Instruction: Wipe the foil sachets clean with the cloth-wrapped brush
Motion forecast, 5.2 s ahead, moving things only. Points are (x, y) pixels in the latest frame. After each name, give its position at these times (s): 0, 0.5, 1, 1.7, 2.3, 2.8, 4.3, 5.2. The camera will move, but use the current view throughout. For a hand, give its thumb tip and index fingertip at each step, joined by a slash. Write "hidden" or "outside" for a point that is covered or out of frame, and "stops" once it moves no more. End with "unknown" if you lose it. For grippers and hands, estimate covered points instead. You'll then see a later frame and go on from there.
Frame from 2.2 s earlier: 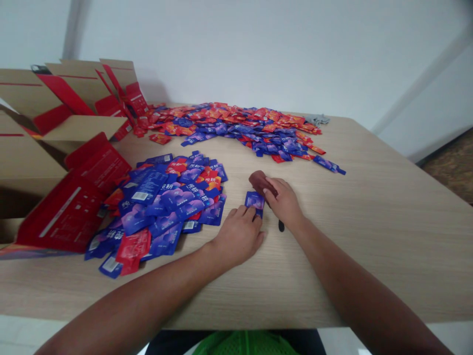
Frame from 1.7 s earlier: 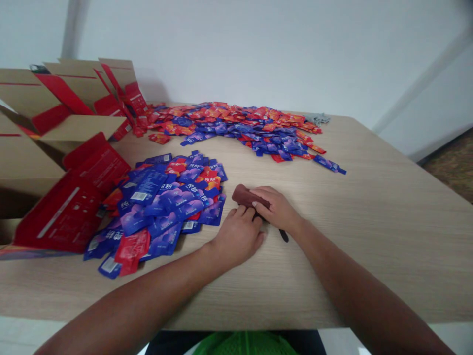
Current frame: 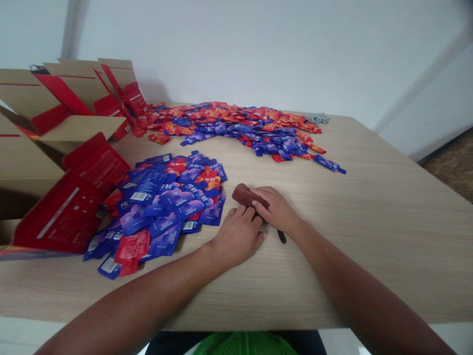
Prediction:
brush wrapped in brown cloth: (254, 202) (264, 193) (265, 192) (265, 193) (265, 192) (270, 189) (257, 203) (259, 201)
purple foil sachet: (256, 212) (254, 204) (254, 204) (253, 204) (266, 220) (261, 214) (257, 217) (256, 216)
left hand: (265, 234)/(261, 220) (265, 234)/(259, 226) (265, 234)/(259, 226) (266, 234)/(262, 221) (252, 227)/(265, 214) (258, 226)/(253, 216) stops
right hand: (255, 203)/(247, 193) (264, 193)/(261, 183) (265, 192)/(263, 183) (265, 192)/(263, 182) (265, 194)/(263, 183) (271, 187)/(269, 178) (257, 205)/(249, 196) (258, 203)/(251, 193)

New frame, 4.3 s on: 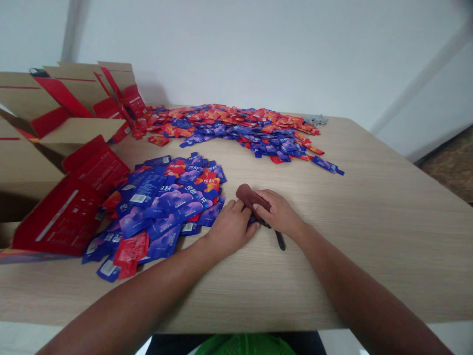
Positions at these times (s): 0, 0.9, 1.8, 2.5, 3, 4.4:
right hand: (256, 206)/(249, 197) (257, 205)/(250, 195) (262, 200)/(256, 189) (261, 201)/(256, 190) (255, 207)/(249, 196) (257, 207)/(250, 195)

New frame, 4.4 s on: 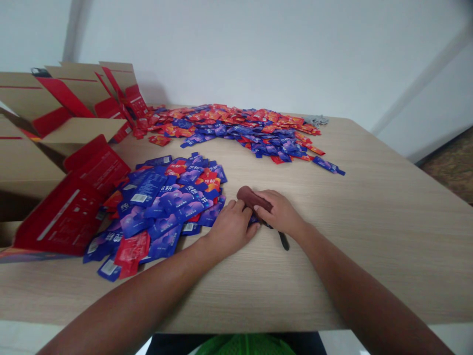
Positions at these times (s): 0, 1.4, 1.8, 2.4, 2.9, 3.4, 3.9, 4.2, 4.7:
brush wrapped in brown cloth: (258, 204) (261, 201) (259, 204) (262, 198) (258, 204) (260, 202) (262, 199) (269, 194) (273, 191)
purple foil sachet: (255, 218) (256, 215) (255, 217) (257, 213) (255, 218) (255, 216) (256, 214) (257, 210) (259, 205)
left hand: (257, 225)/(253, 216) (257, 225)/(253, 216) (257, 225)/(252, 218) (257, 225)/(253, 216) (257, 225)/(253, 216) (257, 224)/(253, 216) (259, 227)/(253, 216) (255, 225)/(252, 216) (246, 219)/(254, 209)
right hand: (257, 207)/(251, 195) (260, 203)/(256, 191) (258, 208)/(251, 195) (262, 201)/(259, 189) (258, 207)/(251, 195) (259, 205)/(254, 191) (261, 201)/(257, 189) (268, 194)/(266, 186) (272, 191)/(270, 182)

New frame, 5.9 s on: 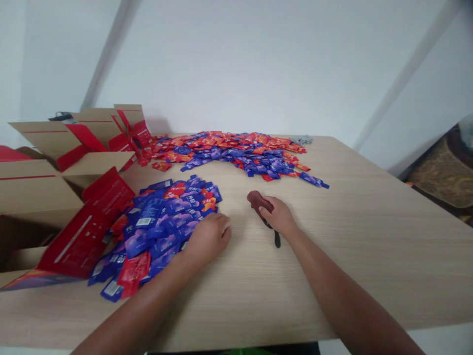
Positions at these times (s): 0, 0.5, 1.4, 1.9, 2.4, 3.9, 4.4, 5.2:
brush wrapped in brown cloth: (262, 207) (260, 206) (253, 213) stops
purple foil sachet: (313, 180) (313, 180) (313, 180) (313, 180) (310, 179) (308, 178) (305, 184) (276, 195)
purple foil sachet: hidden hidden (229, 202) (234, 202) (239, 204) hidden hidden hidden
left hand: (229, 228)/(232, 227) (252, 228)/(255, 229) (252, 225)/(253, 228) (239, 214)/(235, 199) (229, 214)/(235, 210) (207, 200)/(202, 192) (256, 234)/(256, 213) (252, 229)/(253, 219)
right hand: (262, 209)/(260, 199) (261, 210)/(259, 199) (301, 180)/(309, 175) (305, 185)/(313, 177) (305, 185)/(311, 183) (302, 185)/(308, 180) (301, 185)/(307, 182) (277, 199)/(274, 196)

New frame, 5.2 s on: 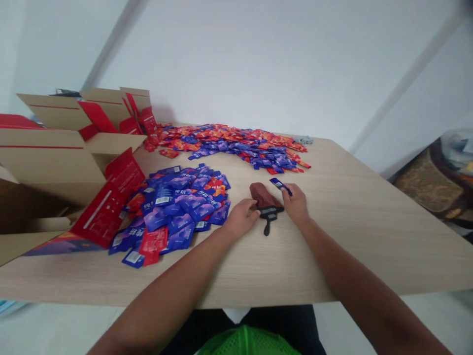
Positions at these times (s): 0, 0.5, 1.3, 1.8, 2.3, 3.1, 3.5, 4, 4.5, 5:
purple foil sachet: (282, 185) (258, 207) (261, 202) (260, 207) (261, 212) (261, 220) stops
left hand: (260, 213)/(260, 205) (259, 202)/(261, 207) (270, 214)/(263, 206) (260, 201)/(252, 210) (260, 201)/(254, 208) (262, 203)/(258, 213) (261, 202)/(254, 213) stops
right hand: (283, 189)/(279, 187) (264, 207)/(256, 208) (264, 196)/(266, 206) (262, 200)/(266, 210) (261, 201)/(263, 212) (263, 200)/(265, 209) (261, 202)/(264, 211) stops

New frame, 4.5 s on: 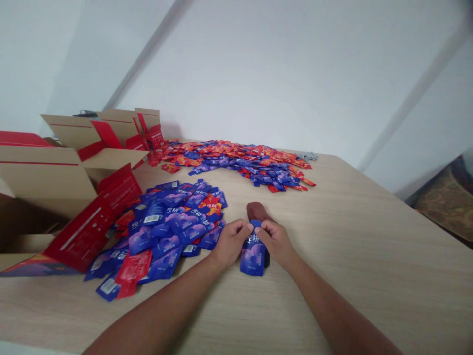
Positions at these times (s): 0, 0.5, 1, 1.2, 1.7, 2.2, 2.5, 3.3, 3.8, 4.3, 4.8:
purple foil sachet: (253, 252) (254, 250) (254, 247) (254, 246) (254, 242) (254, 230) (255, 227) (255, 215) (256, 209) stops

